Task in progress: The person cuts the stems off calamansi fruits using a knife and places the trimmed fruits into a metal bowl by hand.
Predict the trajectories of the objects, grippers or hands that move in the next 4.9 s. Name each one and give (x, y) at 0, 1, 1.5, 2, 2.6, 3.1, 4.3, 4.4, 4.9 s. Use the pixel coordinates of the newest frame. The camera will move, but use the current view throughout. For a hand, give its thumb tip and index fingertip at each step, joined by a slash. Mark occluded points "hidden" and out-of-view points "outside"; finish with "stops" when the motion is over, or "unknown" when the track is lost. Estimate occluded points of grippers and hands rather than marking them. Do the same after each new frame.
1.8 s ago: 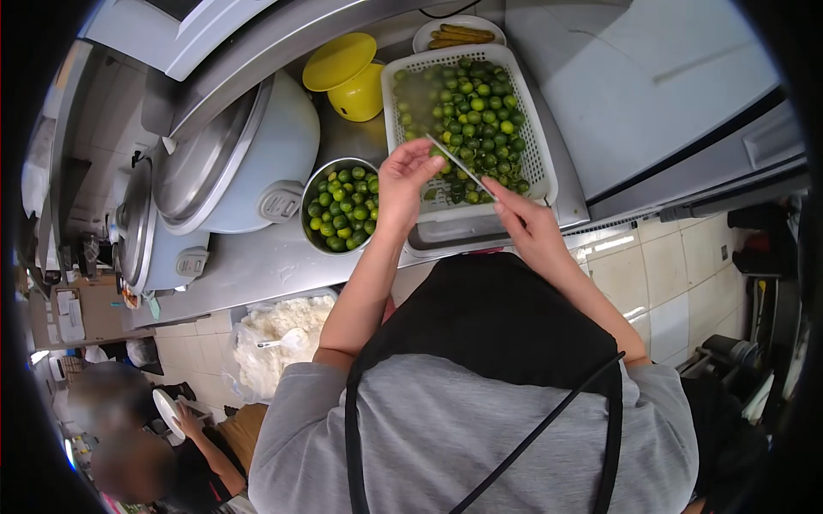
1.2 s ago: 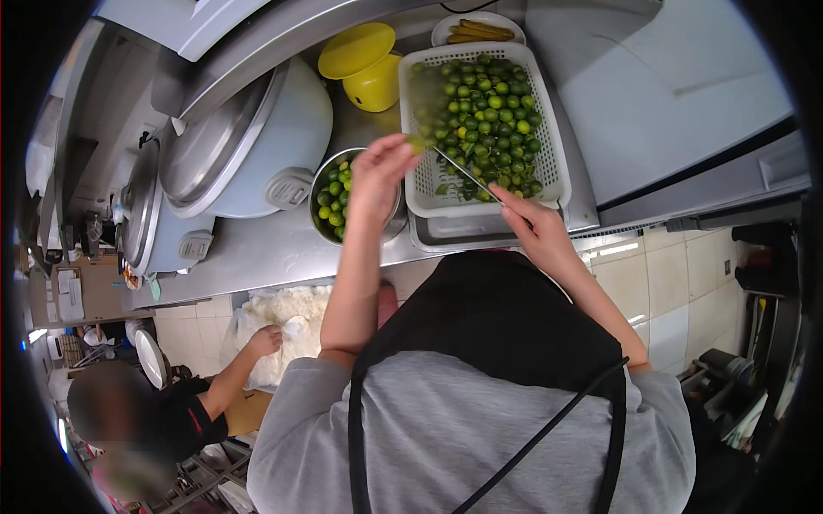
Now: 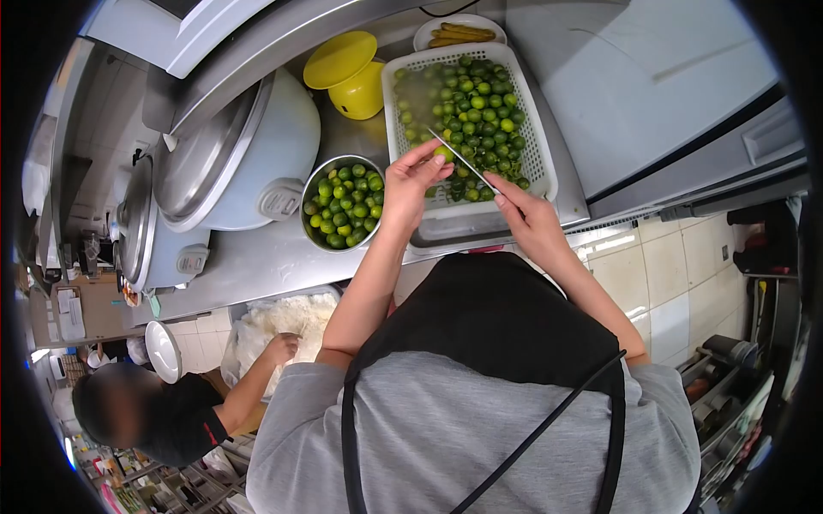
knife: (471, 168) (462, 165) (488, 165) (490, 161) (483, 167) (468, 168) (495, 163) (483, 167) (473, 163)
green calamansi fruit: (442, 155) (446, 155) (340, 170) hidden hidden hidden hidden hidden hidden
green calamansi fruit: hidden hidden hidden hidden hidden hidden (448, 148) (448, 149) (461, 164)
left hand: (442, 159)/(439, 143) (449, 161)/(445, 148) (351, 169)/(343, 157) (441, 162)/(445, 145) (440, 160)/(441, 144) (448, 157)/(442, 141) (441, 158)/(445, 137) (438, 155)/(441, 135) (458, 170)/(453, 152)
right hand: (499, 198)/(491, 174) (490, 194)/(484, 171) (514, 196)/(507, 174) (513, 194)/(508, 169) (498, 198)/(491, 182) (497, 202)/(491, 178) (519, 198)/(514, 173) (510, 201)/(503, 174) (499, 194)/(491, 169)

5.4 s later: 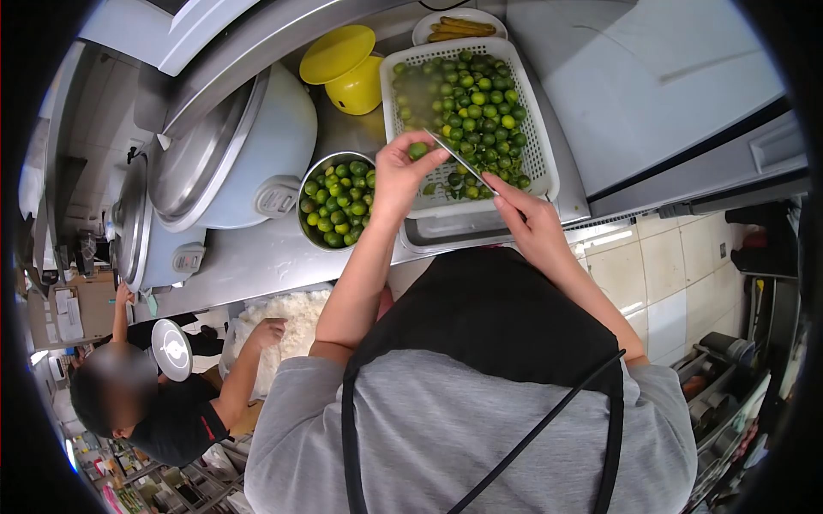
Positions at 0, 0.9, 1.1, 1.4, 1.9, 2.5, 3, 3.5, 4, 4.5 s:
knife: (471, 170) (488, 158) (490, 156) (496, 157) (469, 180) (470, 176) (474, 180) (489, 165) (473, 182) (480, 166)
green calamansi fruit: hidden hidden hidden (445, 148) (424, 147) (426, 143) (364, 156) hidden hidden hidden
green calamansi fruit: hidden hidden hidden hidden hidden hidden hidden hidden (431, 152) (452, 157)
left hand: (442, 152)/(434, 136) (414, 160)/(412, 148) (430, 154)/(431, 154) (436, 157)/(437, 147) (426, 155)/(420, 139) (436, 153)/(428, 138) (365, 160)/(362, 153) (457, 179)/(450, 170) (432, 157)/(429, 141) (454, 168)/(450, 150)
right hand: (498, 200)/(490, 177) (507, 185)/(498, 164) (509, 189)/(501, 167) (520, 196)/(512, 172) (499, 210)/(489, 184) (500, 210)/(491, 185) (502, 209)/(493, 186) (515, 199)/(508, 173) (501, 215)/(491, 188) (508, 201)/(500, 175)

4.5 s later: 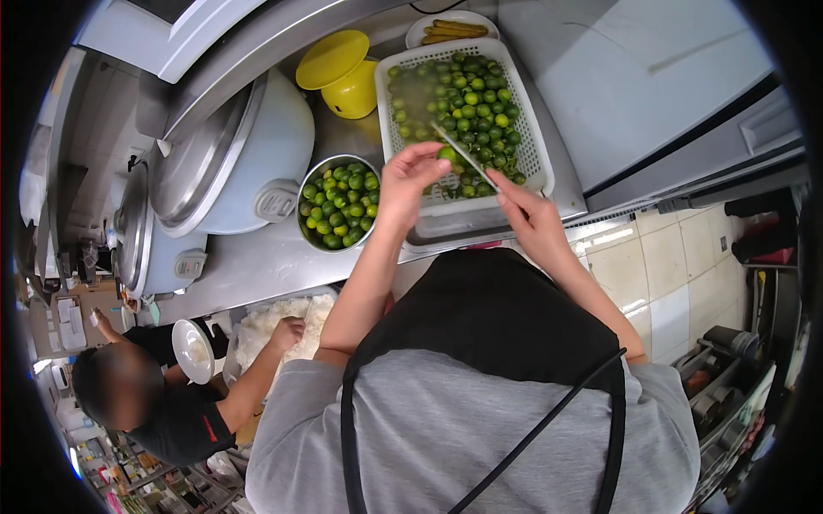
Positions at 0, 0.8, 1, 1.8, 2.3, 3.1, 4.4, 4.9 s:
knife: (473, 163) (488, 170) (495, 161) (484, 159) (470, 165) (465, 173) (497, 146) (483, 159)
left hand: (448, 166)/(444, 148) (422, 131)/(427, 126) (444, 157)/(435, 150) (422, 151)/(422, 143) (430, 151)/(431, 136) (435, 152)/(428, 136) (459, 171)/(448, 164) (432, 167)/(431, 144)
right hand: (502, 197)/(494, 172) (514, 201)/(507, 178) (519, 195)/(512, 172) (505, 196)/(498, 175) (500, 198)/(490, 174) (495, 207)/(485, 182) (522, 182)/(517, 159) (506, 191)/(499, 167)

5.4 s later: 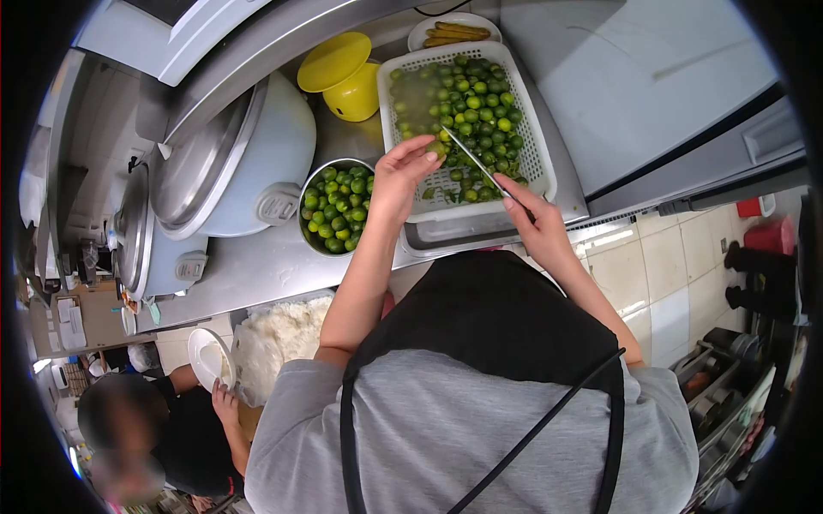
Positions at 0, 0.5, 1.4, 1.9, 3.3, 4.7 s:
knife: (482, 167) (469, 171) (486, 155) (481, 155) (454, 153) (494, 153)
right hand: (508, 200)/(501, 176) (497, 204)/(490, 180) (511, 190)/(505, 165) (507, 192)/(502, 165) (488, 190)/(480, 163) (517, 192)/(511, 170)

